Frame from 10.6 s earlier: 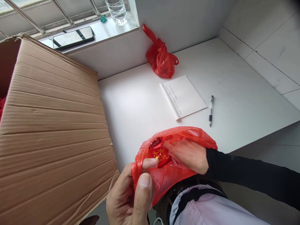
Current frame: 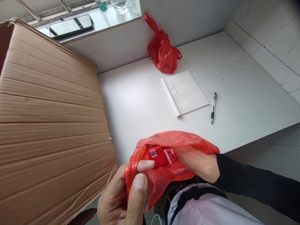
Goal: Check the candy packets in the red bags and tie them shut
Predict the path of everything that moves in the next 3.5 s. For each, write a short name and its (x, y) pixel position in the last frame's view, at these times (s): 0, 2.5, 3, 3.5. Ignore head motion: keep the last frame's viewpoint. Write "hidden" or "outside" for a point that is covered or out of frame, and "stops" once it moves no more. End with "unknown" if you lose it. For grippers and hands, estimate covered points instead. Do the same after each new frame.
red plastic bag: hidden (157, 132) (163, 141) (168, 147)
red candy packets: hidden (157, 147) (157, 147) (166, 147)

